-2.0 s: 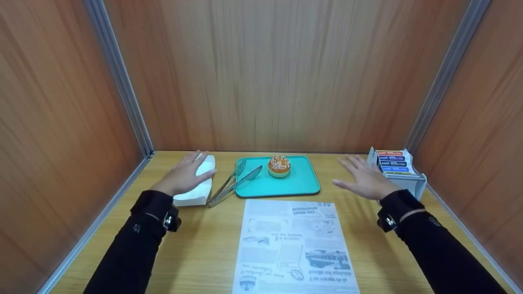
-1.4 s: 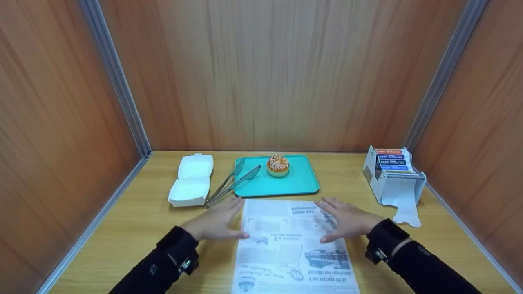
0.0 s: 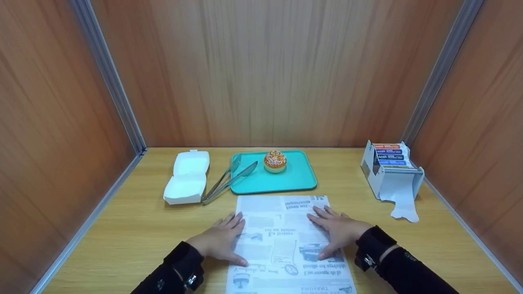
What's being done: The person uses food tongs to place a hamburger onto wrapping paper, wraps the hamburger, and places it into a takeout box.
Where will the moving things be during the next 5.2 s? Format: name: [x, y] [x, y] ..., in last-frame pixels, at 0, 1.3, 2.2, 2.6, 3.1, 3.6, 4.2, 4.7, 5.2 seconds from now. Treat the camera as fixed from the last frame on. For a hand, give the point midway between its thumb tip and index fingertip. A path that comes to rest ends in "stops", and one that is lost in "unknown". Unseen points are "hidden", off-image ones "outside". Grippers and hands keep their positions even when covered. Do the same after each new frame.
metal food tongs: [229, 180] [229, 180] [232, 177] [232, 177] [234, 175] [233, 173] [233, 153] [283, 163] [296, 169]

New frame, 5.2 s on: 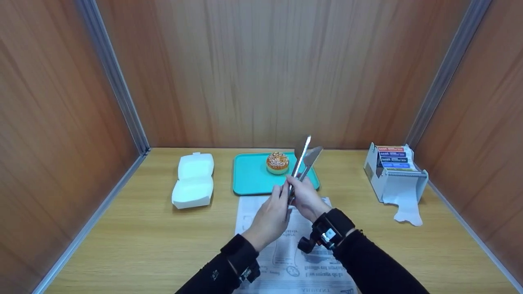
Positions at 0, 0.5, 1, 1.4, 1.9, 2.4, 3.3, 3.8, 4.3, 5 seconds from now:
metal food tongs: [298, 171] [318, 172] [307, 181] [311, 178] [303, 169] [297, 171] [310, 172] [318, 190] [323, 217] [323, 224]
sesame bun hamburger: [278, 163] [278, 163] [278, 163] [278, 163] [278, 163] [276, 163] [285, 164] [285, 183] [287, 220] [287, 229]
left hand: [285, 194] [263, 195] [246, 197] [245, 198] stops
right hand: [283, 177] [308, 176] [299, 190] [305, 185] [298, 172] [295, 176] [308, 180] [320, 200] [328, 227] [330, 234]

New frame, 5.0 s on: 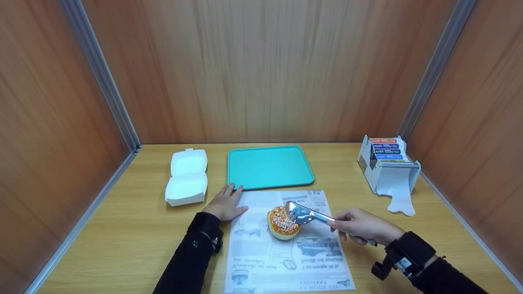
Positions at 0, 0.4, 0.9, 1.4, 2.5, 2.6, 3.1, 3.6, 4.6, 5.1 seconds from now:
metal food tongs: [320, 217] [319, 217] [321, 216] [323, 214] [312, 172] [311, 172] [310, 170] [310, 170] [316, 172] [316, 172]
right hand: [326, 227] [327, 228] [327, 226] [328, 224] [319, 176] [318, 176] [317, 173] [317, 165] [308, 218] [307, 218]

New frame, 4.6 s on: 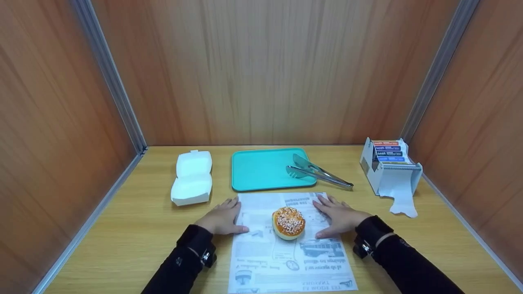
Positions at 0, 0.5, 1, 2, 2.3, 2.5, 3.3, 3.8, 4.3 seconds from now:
left hand: [240, 215] [238, 203] [241, 200] [247, 184] [267, 186] [282, 197] [295, 229] stops

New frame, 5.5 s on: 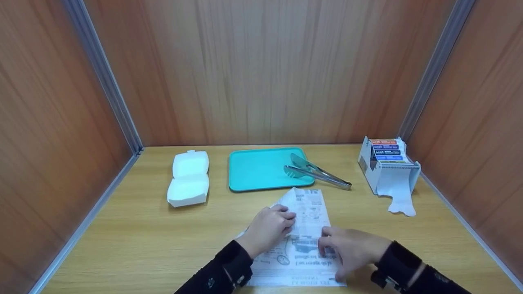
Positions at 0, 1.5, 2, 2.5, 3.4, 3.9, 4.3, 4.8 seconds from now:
newsprint-patterned wrapping paper: [293, 239] [294, 241] [294, 240] [294, 236] [280, 226] [275, 228] [273, 227] [268, 232]
left hand: [292, 224] [291, 224] [291, 225] [291, 225] [283, 214] [269, 210] [262, 206] [257, 213]
right hand: [323, 268] [319, 282] [318, 267] [320, 244] [278, 200] [270, 201] [268, 199] [265, 208]

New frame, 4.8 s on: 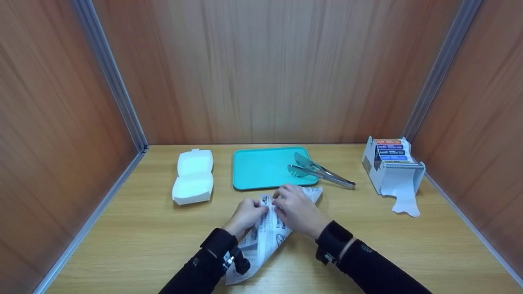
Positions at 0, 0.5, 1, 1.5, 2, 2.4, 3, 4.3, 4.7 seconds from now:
newsprint-patterned wrapping paper: [272, 230] [273, 229] [272, 230] [284, 226] [292, 218] stops
left hand: [261, 211] [262, 211] [265, 203] [280, 216] [284, 226] stops
right hand: [269, 206] [269, 209] [270, 210] [277, 203] [302, 200] [303, 203] [324, 196] [315, 186] [316, 187]

